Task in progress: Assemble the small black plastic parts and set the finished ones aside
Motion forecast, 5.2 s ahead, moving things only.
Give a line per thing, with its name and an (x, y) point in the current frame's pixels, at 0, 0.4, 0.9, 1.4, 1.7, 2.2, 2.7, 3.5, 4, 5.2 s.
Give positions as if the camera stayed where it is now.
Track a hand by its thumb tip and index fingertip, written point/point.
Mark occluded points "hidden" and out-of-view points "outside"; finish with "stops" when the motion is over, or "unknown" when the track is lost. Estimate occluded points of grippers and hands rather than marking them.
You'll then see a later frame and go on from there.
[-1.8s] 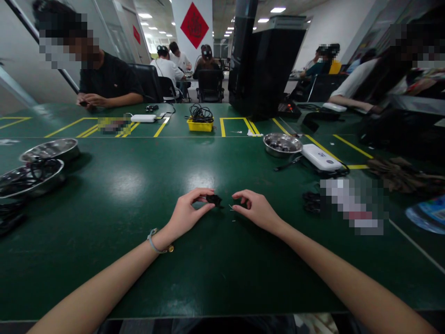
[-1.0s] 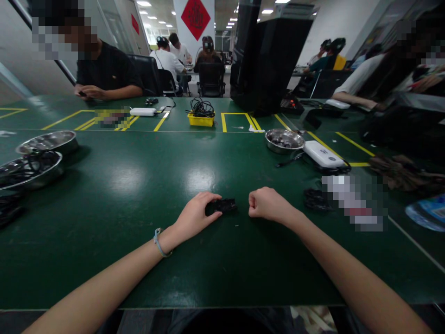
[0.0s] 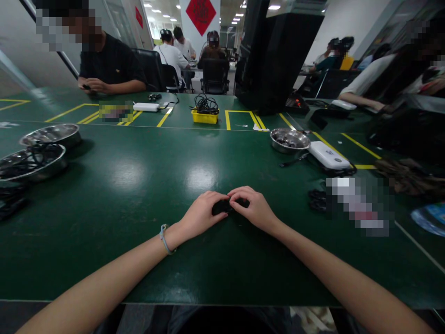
right hand: (232, 203)/(231, 206) (232, 205)/(230, 208) (230, 209)/(229, 211) (229, 209)/(227, 211) (251, 201)/(249, 199) (265, 213)/(265, 217) (237, 207)/(236, 209) (234, 209)/(232, 210) (234, 209)/(233, 210) (239, 204)/(237, 207)

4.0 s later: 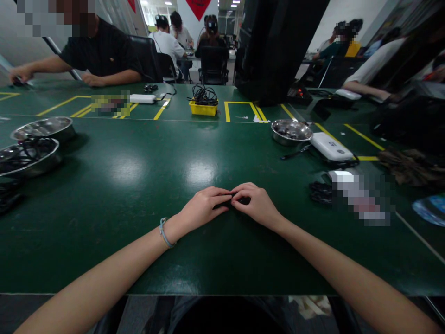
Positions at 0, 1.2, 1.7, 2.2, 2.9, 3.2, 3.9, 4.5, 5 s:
small black plastic part: (231, 201) (232, 200) (231, 200) (232, 198) (221, 192) (174, 189) (106, 188) (104, 188) (101, 187)
small black plastic part: (321, 188) (321, 188) (321, 188) (321, 188) (321, 188) (321, 188) (321, 188) (319, 190) (255, 184)
left hand: (227, 208)/(233, 200) (227, 207)/(233, 198) (227, 207)/(233, 198) (226, 205)/(232, 196) (215, 199)/(221, 191) (170, 198)/(176, 188) (101, 195)/(105, 186) (108, 194)/(98, 173) (198, 201)/(203, 180)
right hand: (234, 202)/(233, 203) (239, 197)/(238, 200) (237, 200)/(235, 203) (238, 205)/(233, 200) (226, 198)/(222, 195) (180, 193)/(177, 192) (187, 203)/(180, 197) (305, 189)/(310, 186) (242, 199)/(240, 191)

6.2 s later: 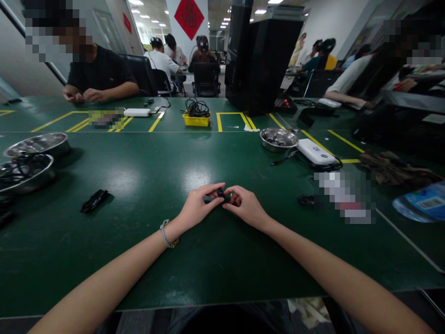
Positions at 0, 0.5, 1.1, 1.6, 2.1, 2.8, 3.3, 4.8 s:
small black plastic part: (218, 195) (215, 195) (217, 197) (222, 202) (222, 202) (220, 202) (223, 203) (228, 203)
left hand: (221, 199)/(225, 185) (222, 200)/(227, 184) (217, 202)/(219, 193) (220, 208)/(225, 194) (220, 209)/(226, 197) stops
right hand: (225, 206)/(224, 196) (237, 191)/(229, 190) (241, 190)/(240, 186) (249, 203)/(251, 206) (230, 199)/(229, 201) (225, 202)/(223, 204) (225, 203)/(223, 206) (241, 201)/(240, 202)

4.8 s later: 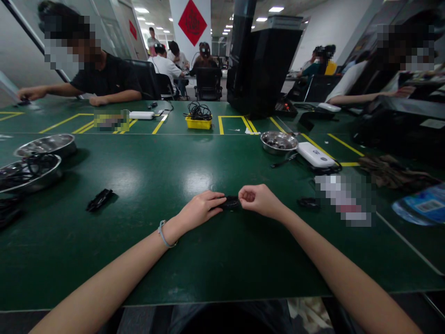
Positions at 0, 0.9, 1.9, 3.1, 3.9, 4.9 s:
small black plastic part: (229, 203) (225, 203) (226, 202) (225, 200) (225, 200) (158, 206)
left hand: (222, 210)/(228, 200) (222, 210)/(229, 201) (221, 209)/(226, 200) (222, 209)/(226, 200) (220, 207)/(225, 198) (152, 220)/(158, 207)
right hand: (242, 202)/(241, 203) (229, 204)/(227, 206) (234, 206)/(232, 206) (231, 202)/(229, 204) (232, 206)/(227, 203) (163, 212)/(160, 209)

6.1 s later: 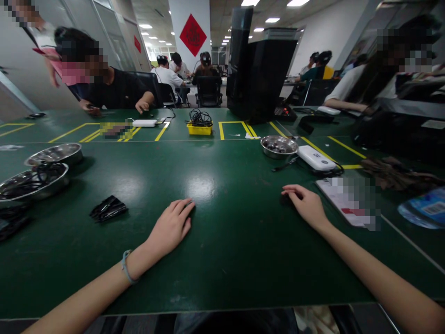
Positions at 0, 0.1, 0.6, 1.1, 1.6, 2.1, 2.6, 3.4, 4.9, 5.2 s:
small black plastic part: (291, 195) (276, 195) (233, 201) (226, 199) (223, 197) (220, 201) (226, 217) stops
left hand: (190, 217)/(196, 205) (206, 216)/(211, 202) (230, 209)/(234, 196) (231, 203)/(233, 193) (228, 201)/(230, 188) (223, 205)/(225, 197) (225, 223)/(231, 209) (225, 226)/(230, 214) stops
right hand: (291, 192)/(284, 189) (277, 192)/(268, 188) (238, 191)/(235, 184) (234, 200)/(226, 189) (242, 200)/(233, 193) (241, 198)/(239, 200) (253, 202)/(251, 205) (230, 216)/(229, 217) (229, 218)/(229, 221) (229, 218)/(229, 221)

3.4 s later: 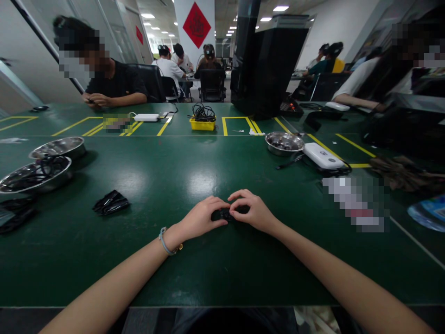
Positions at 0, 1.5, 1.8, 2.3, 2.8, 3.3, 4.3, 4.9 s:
right hand: (232, 213)/(232, 214) (231, 215)/(231, 218) (231, 215)/(231, 218) (241, 197)/(237, 197) (240, 196)/(240, 197) (245, 204)/(244, 205) (232, 211)/(230, 212) (232, 212)/(232, 214)

